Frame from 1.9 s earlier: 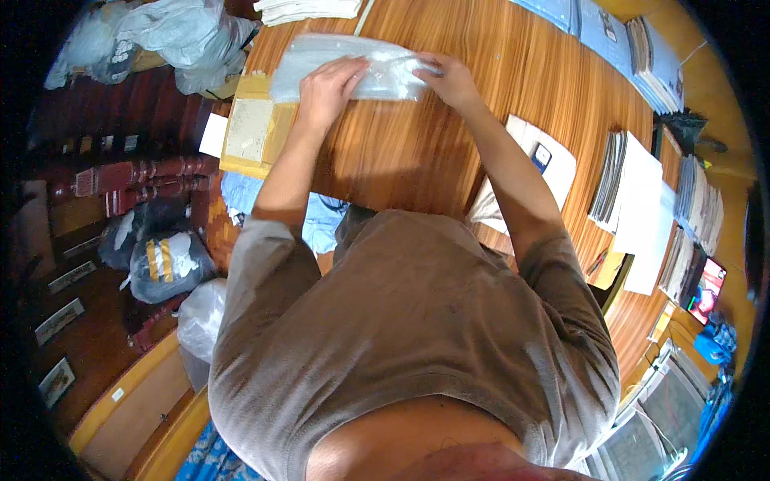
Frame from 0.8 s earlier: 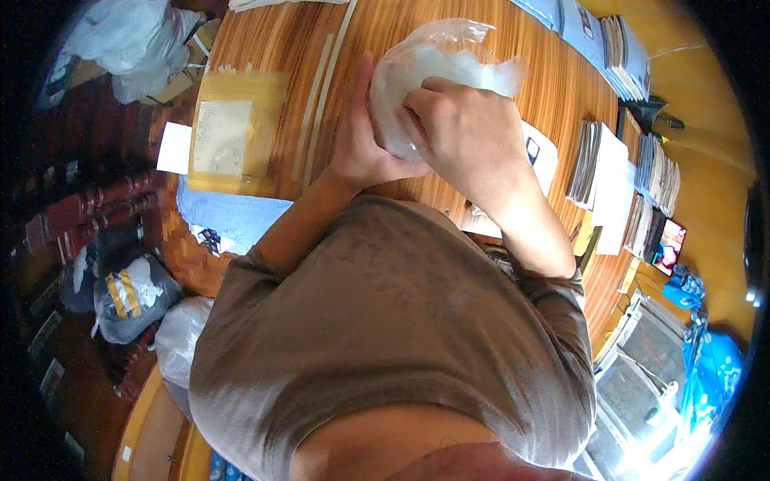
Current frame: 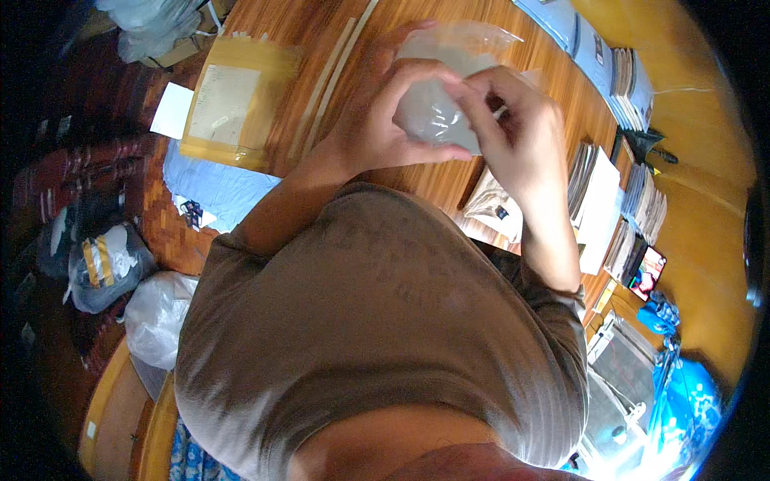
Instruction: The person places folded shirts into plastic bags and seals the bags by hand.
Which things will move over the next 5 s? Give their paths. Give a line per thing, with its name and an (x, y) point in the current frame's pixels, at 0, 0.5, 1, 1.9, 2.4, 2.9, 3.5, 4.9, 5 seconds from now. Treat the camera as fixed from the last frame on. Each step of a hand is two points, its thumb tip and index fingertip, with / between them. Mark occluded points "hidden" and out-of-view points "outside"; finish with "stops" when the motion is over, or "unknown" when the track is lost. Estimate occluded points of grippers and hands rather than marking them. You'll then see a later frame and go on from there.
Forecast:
pack of clear plastic bags: (443, 96) (459, 104) (499, 107) (368, 54) stops
single clear plastic bag: hidden (504, 51) (714, 154) (580, 163) (528, 137) (515, 234) (476, 183) (561, 144) (555, 139)
left hand: (459, 150)/(455, 72) (473, 152)/(459, 57) (484, 149)/(464, 55) (541, 177)/(543, 151) (545, 141)/(544, 135) (537, 212)/(552, 213) (512, 137)/(510, 125) (537, 136)/(536, 135) (535, 132)/(531, 129)
right hand: (450, 95)/(462, 100) (529, 64)/(523, 68) (716, 256)/(716, 249) (634, 187)/(627, 170) (578, 171)/(579, 167) (541, 251)/(535, 178) (510, 190)/(507, 179) (577, 157)/(573, 154) (574, 157)/(570, 155)

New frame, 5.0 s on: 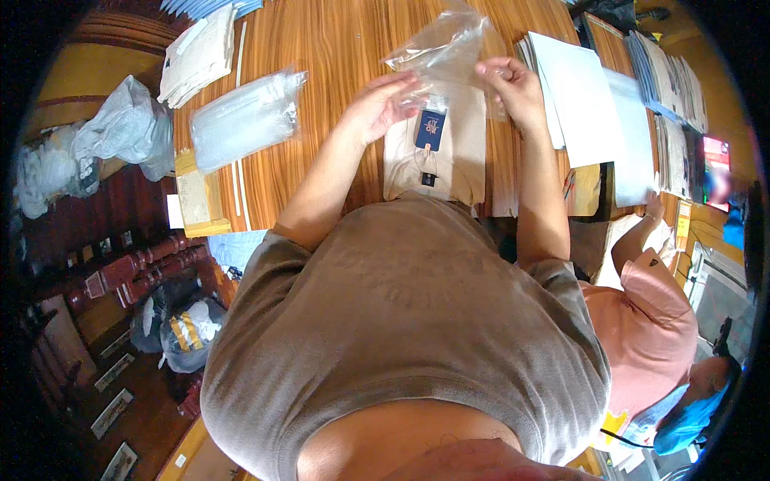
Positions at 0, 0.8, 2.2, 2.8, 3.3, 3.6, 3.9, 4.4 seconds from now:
single clear plastic bag: (443, 63) (466, 87) (431, 53) (417, 45) (428, 52) (434, 56) stops
left hand: (404, 74)/(413, 73) (408, 73)/(424, 74) (394, 54)/(408, 61) (404, 71)/(393, 63) (400, 78)/(388, 73) (401, 78)/(395, 77) (394, 84)/(392, 86) (387, 86)/(387, 89)
right hand: (485, 65)/(486, 65) (529, 53)/(520, 61) (482, 73)/(487, 66) (477, 76)/(484, 77) (487, 90)/(487, 95) (494, 98)/(490, 103) (491, 101)/(489, 108) (485, 91)/(483, 100)

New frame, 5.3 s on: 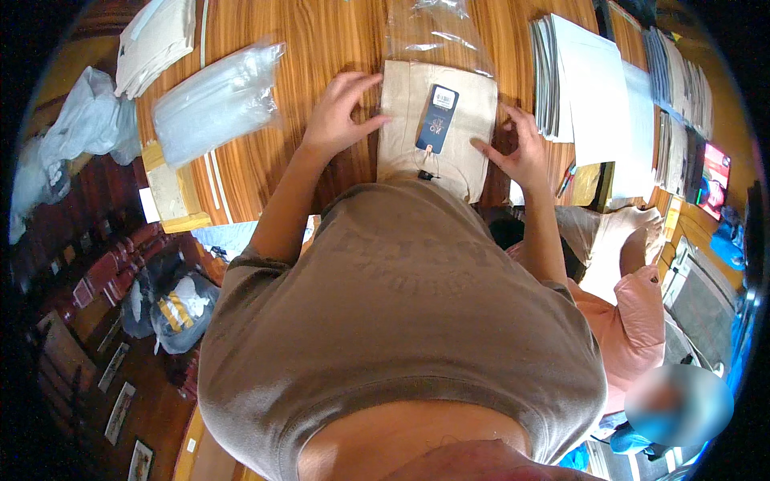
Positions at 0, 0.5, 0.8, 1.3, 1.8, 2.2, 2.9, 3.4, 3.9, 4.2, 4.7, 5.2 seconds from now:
single clear plastic bag: (438, 54) (432, 86) (435, 107) (398, 57) (392, 70) (466, 118) (386, 90) (401, 65) (396, 58) (406, 58) (408, 59) (417, 64)
folded beige shirt with navy tag: (437, 127) (433, 128) (432, 129) (402, 62) (390, 71) (466, 101) (368, 91) (384, 52) (383, 51) (393, 50) (400, 52) (410, 57)
left hand: (385, 109)/(385, 89) (379, 159)/(382, 156) (402, 173)/(400, 161) (457, 126)/(458, 123) (398, 137)/(410, 112) (390, 100)/(396, 81) (424, 105)/(423, 72) (426, 88)/(448, 72) (449, 105)/(464, 86) (453, 111)/(476, 101) (449, 119)/(471, 109) (447, 123)/(480, 117)
right hand: (483, 135)/(499, 114) (484, 171)/(488, 164) (480, 179)/(481, 179) (444, 103)/(439, 111) (434, 95)/(425, 115) (469, 154)/(492, 125) (469, 148)/(466, 145) (465, 121)/(466, 104) (483, 113)/(487, 104) (491, 133)/(488, 121) (469, 136)/(467, 123) (455, 145)/(456, 131)

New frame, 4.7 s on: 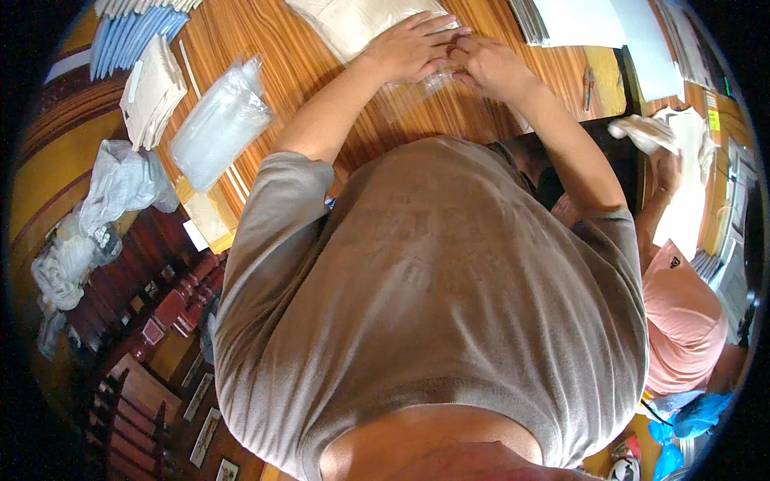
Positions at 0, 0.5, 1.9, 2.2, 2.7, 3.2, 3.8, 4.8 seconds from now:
single clear plastic bag: (373, 24) (382, 25) (385, 37) (376, 40) (380, 60) (365, 37) (366, 37) (387, 53)
folded beige shirt with navy tag: (361, 20) (372, 21) (379, 28) (370, 34) (375, 54) (365, 37) (366, 37) (387, 53)
left hand: (439, 64)/(458, 47) (440, 69)/(468, 51) (441, 68)/(469, 52) (432, 67)/(449, 40) (398, 156)/(384, 114) (323, 67)/(336, 64) (319, 55)/(321, 65) (355, 63)/(359, 29)
right hand: (464, 72)/(457, 60) (451, 84)/(447, 71) (427, 134)/(410, 127) (457, 87)/(447, 71) (470, 79)/(469, 73) (424, 14)/(429, 18) (420, 6)/(431, 16) (393, 29)/outside

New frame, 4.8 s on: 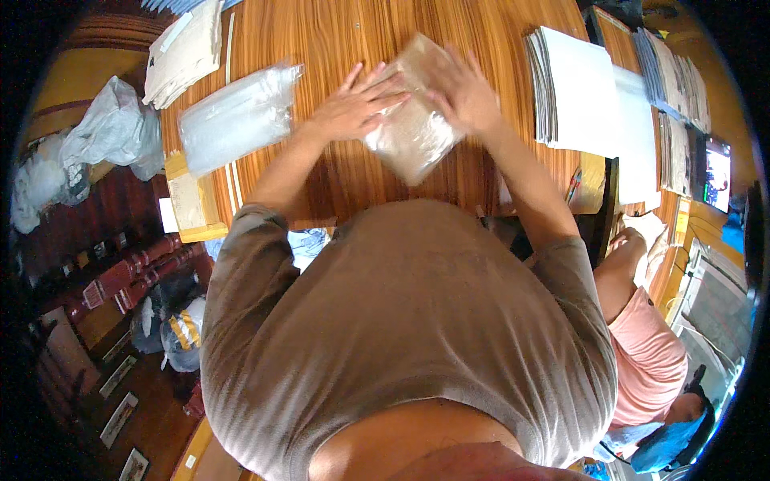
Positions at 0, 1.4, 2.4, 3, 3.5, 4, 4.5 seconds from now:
single clear plastic bag: (416, 111) (414, 115) (425, 116) (410, 116) (411, 116) (410, 127) (348, 52)
folded beige shirt with navy tag: (416, 111) (414, 115) (425, 116) (410, 116) (411, 116) (410, 127) (348, 52)
left hand: (384, 109)/(401, 79) (407, 101)/(402, 70) (375, 120)/(352, 105) (372, 107)/(367, 98) (407, 111)/(404, 82) (362, 154)/(356, 149) (301, 85)/(302, 70)
right hand: (431, 91)/(431, 61) (408, 114)/(428, 77) (470, 99)/(485, 96) (431, 165)/(430, 138) (406, 109)/(416, 76) (466, 146)/(470, 140) (410, 87)/(415, 82)

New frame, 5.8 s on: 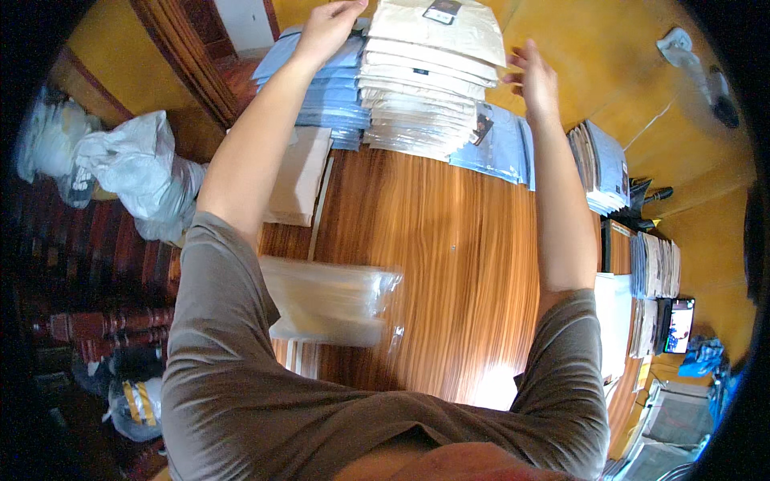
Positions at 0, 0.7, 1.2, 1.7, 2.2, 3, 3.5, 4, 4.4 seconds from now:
pack of clear plastic bags: (328, 303) (328, 303) (310, 305) (266, 278) stops
folded beige shirt with navy tag: (298, 171) (276, 166) (265, 173) (341, 208) (438, 339) (449, 373) (444, 363) (458, 356) (452, 356)
left hand: (362, 3)/(362, 12) (243, 172)/(227, 172) (364, 321)/(356, 283) (369, 324)/(379, 306) (371, 342)/(403, 320) (401, 372)/(395, 373) (404, 373)/(402, 376) (398, 378)/(391, 376) (404, 393)/(398, 392)
right hand: (530, 47)/(513, 56) (312, 170)/(325, 168) (300, 162)/(309, 154) (383, 215)/(390, 205) (466, 350)/(469, 340) (457, 358)/(458, 345) (480, 337)/(487, 317) (487, 368)/(491, 362) (477, 384)/(480, 378)

